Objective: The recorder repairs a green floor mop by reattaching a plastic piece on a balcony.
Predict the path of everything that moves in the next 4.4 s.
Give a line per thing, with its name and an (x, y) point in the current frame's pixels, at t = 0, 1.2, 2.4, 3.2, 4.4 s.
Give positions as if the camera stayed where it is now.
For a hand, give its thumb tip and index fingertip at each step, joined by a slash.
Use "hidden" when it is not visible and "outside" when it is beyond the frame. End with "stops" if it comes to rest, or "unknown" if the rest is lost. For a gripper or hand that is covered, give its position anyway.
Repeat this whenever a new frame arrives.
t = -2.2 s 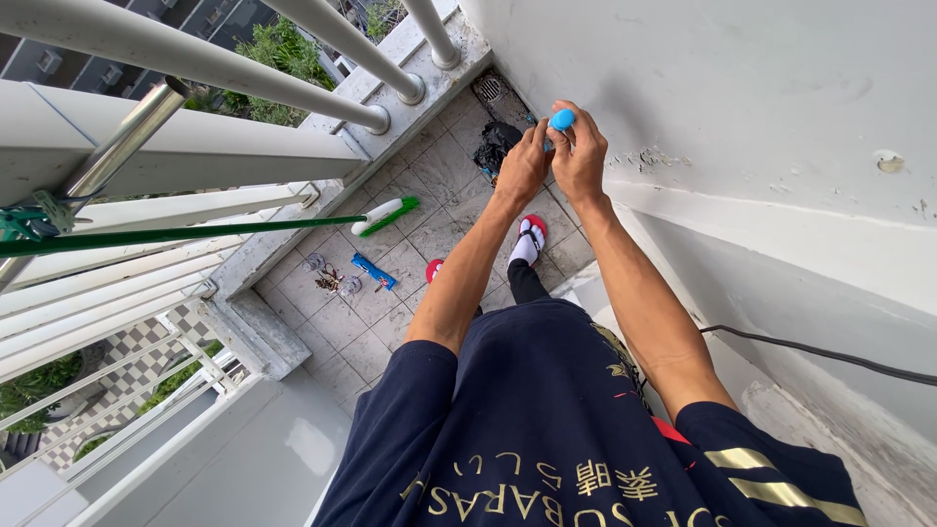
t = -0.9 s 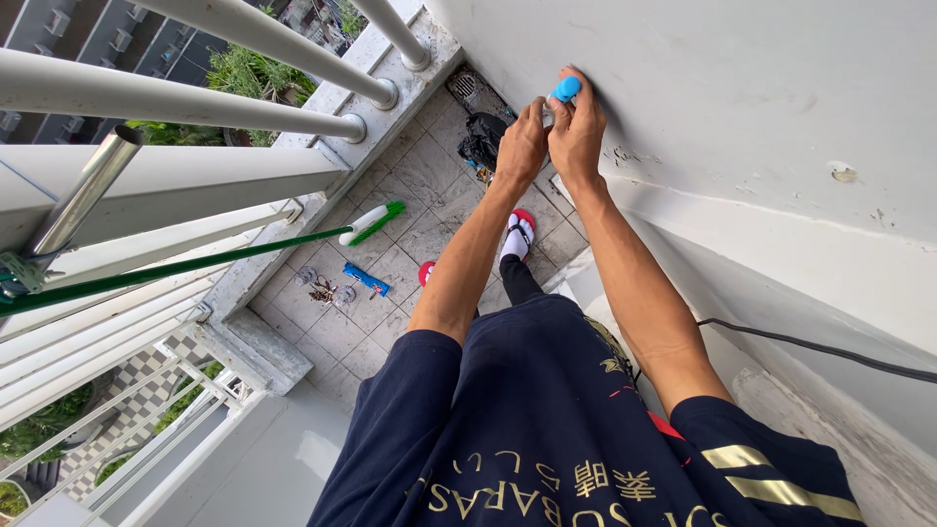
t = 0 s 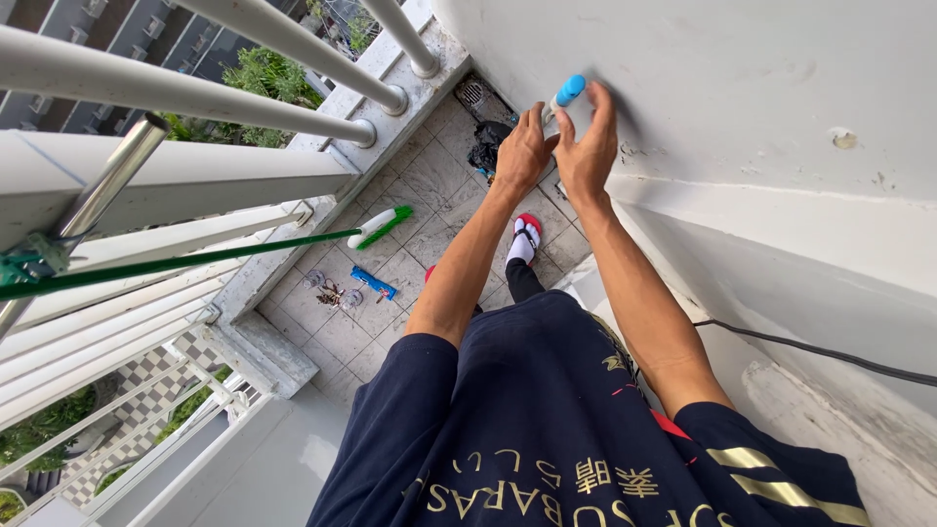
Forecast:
green floor broom with grey-tipped handle: (212, 256) (212, 256) (212, 256) (212, 256) outside
blue long-handled dustpan: (520, 135) (501, 193) stops
left hand: (557, 137)/(538, 102) (296, 470)/(263, 459) outside outside outside
right hand: (560, 110)/(596, 81) (320, 447)/(307, 437) outside outside outside

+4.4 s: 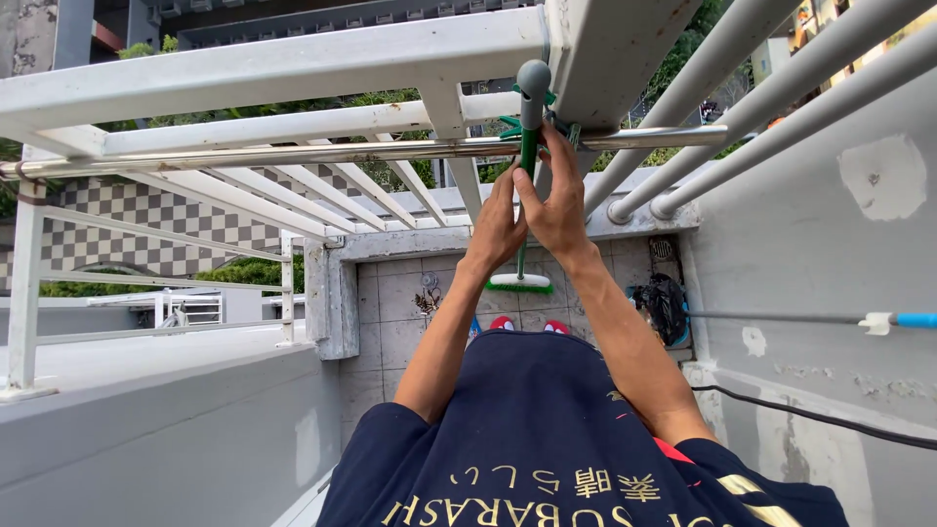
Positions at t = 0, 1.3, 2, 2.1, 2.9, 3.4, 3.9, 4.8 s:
green floor broom with grey-tipped handle: (526, 190) (567, 348) (562, 398) (558, 411) (436, 497) outside (322, 519) (290, 436)
left hand: (530, 200)/(520, 162) (565, 344)/(566, 320) (561, 387)/(562, 361) (559, 397)/(559, 371) (469, 466)/(466, 446) (403, 512)/(399, 488) (370, 480)/(365, 448) (332, 416)/(325, 400)
right hand: (521, 169)/(544, 120) (564, 344)/(561, 333) (555, 393)/(557, 388) (550, 403)/(552, 398) (424, 524)/(423, 500) outside outside (270, 460)/(283, 476)

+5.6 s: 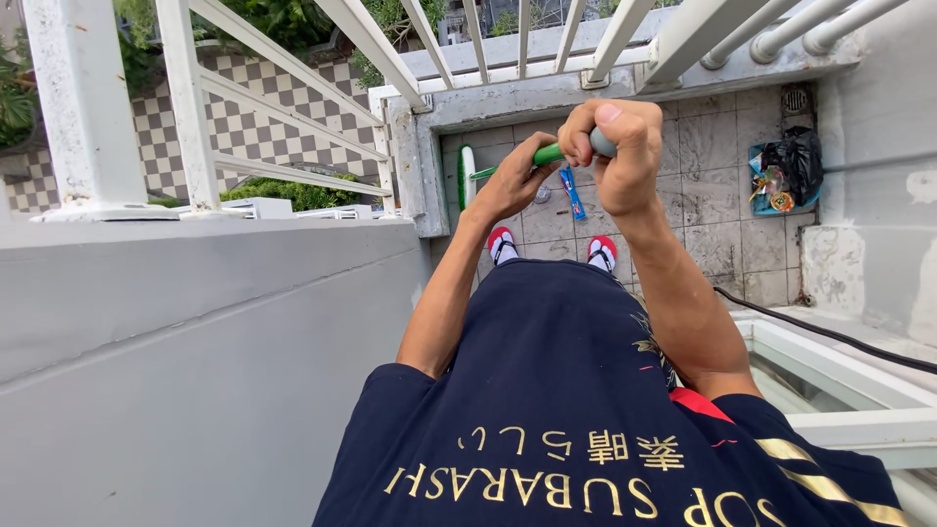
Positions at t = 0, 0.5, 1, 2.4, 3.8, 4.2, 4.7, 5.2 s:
green floor broom with grey-tipped handle: (542, 155) (572, 156) (571, 160) (685, 153) (720, 177) (677, 189) (664, 199) (711, 194)
left hand: (559, 164)/(557, 148) (585, 164)/(584, 147) (573, 168)/(574, 144) (667, 166)/(671, 160) (703, 189)/(706, 178) (656, 191)/(656, 186) (659, 194)/(657, 183) (700, 195)/(696, 188)
right hand: (611, 112)/(587, 155) (641, 119)/(611, 162) (667, 130)/(626, 170) (831, 117)/(753, 155) (904, 160)/(804, 190) (817, 166)/(760, 201) (790, 177)/(744, 214) (848, 161)/(796, 207)

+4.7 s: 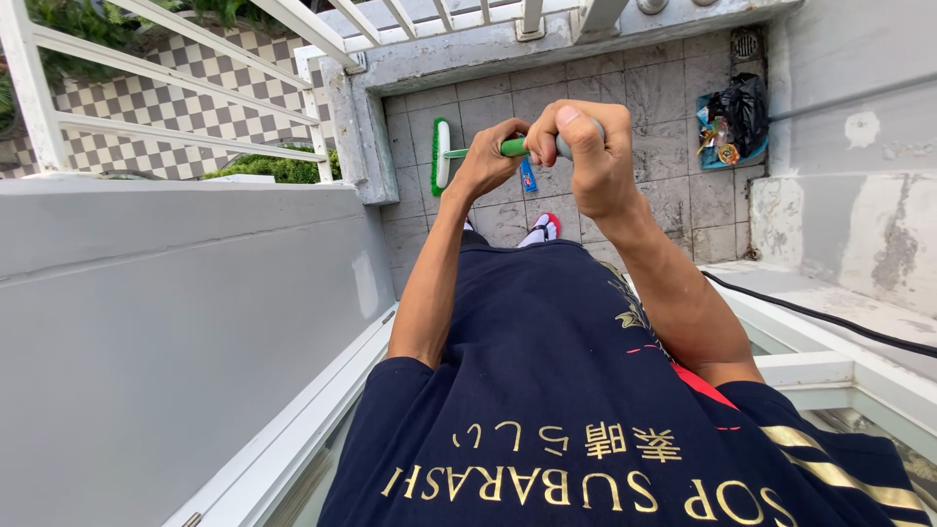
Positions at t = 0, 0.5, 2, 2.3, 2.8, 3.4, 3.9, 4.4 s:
green floor broom with grey-tipped handle: (509, 148) (555, 141) (580, 152) (546, 171) (436, 201) (386, 198) (450, 183) (525, 172)
left hand: (532, 146)/(533, 134) (574, 145)/(572, 138) (599, 158)/(614, 128) (567, 173)/(572, 156) (465, 190)/(467, 175) (431, 193)/(430, 188) (483, 179)/(485, 169) (547, 174)/(550, 160)
right hand: (571, 112)/(550, 157) (618, 90)/(592, 146) (632, 117)/(607, 167) (594, 149)/(572, 195) (450, 173)/(444, 211) (371, 187)/(387, 220) (466, 166)/(470, 203) (575, 150)/(567, 192)

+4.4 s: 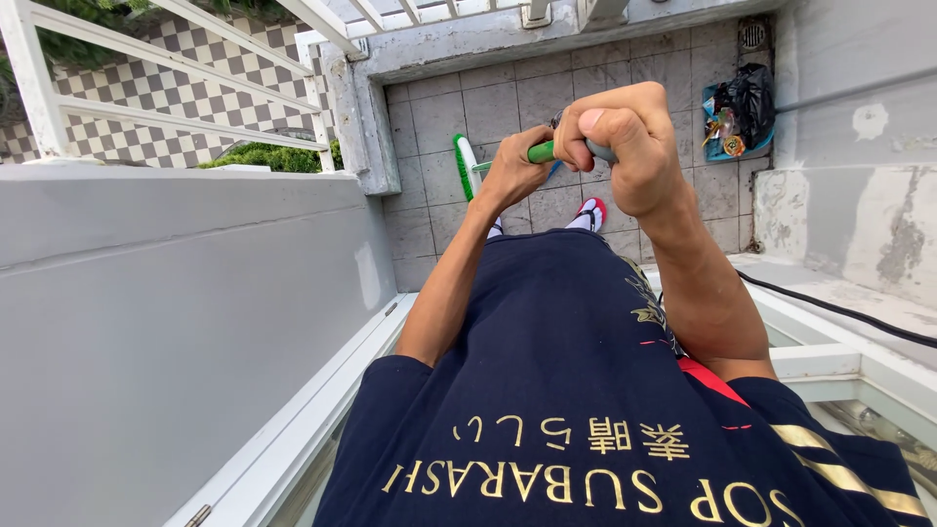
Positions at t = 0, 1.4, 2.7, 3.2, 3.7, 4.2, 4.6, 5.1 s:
green floor broom with grey-tipped handle: (537, 152) (625, 129) (615, 152) (496, 192) (378, 202) (346, 193) (368, 187) (429, 174)
left hand: (555, 156)/(558, 142) (646, 137)/(647, 134) (644, 160)/(643, 132) (525, 187)/(531, 169) (427, 194)/(420, 183) (401, 191)/(392, 181) (418, 186)/(416, 173) (473, 175)/(471, 169)
right hand: (597, 121)/(586, 166) (692, 92)/(665, 140) (682, 121)/(654, 176) (526, 174)/(518, 222) (362, 189)/(372, 227) (317, 178)/(335, 217) (339, 168)/(356, 208) (411, 148)/(419, 190)

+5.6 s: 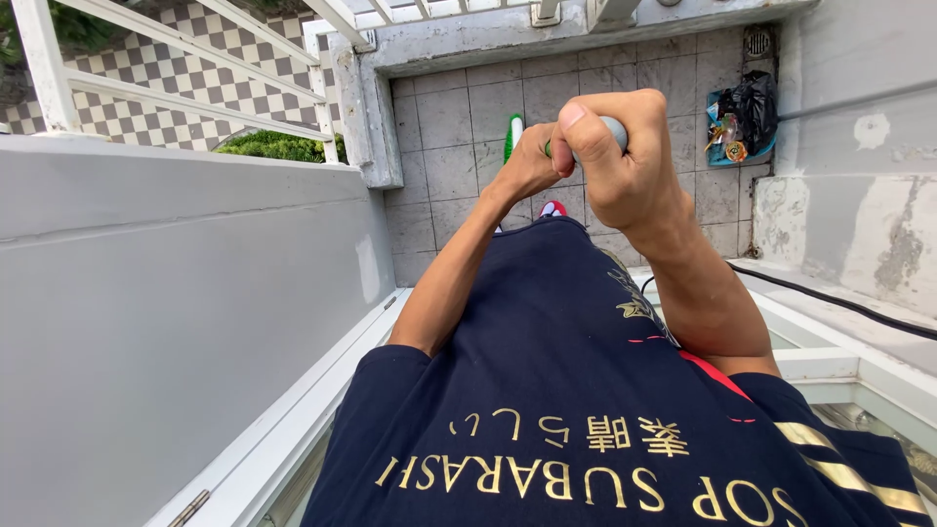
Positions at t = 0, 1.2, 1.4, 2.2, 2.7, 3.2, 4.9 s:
green floor broom with grey-tipped handle: (548, 148) (473, 137) (439, 127) (367, 113) (378, 100) (426, 95) (466, 70)
left hand: (574, 157)/(568, 156) (515, 154)/(513, 147) (478, 149)/(485, 130) (427, 123)/(420, 107) (423, 104)/(425, 95) (480, 106)/(478, 94) (511, 106)/(509, 100)
right hand: (573, 110)/(568, 160) (391, 110)/(423, 159) (368, 103)/(388, 146) (343, 81)/(346, 100) (351, 53)/(366, 96) (405, 30)/(420, 92) (408, 28)/(426, 68)

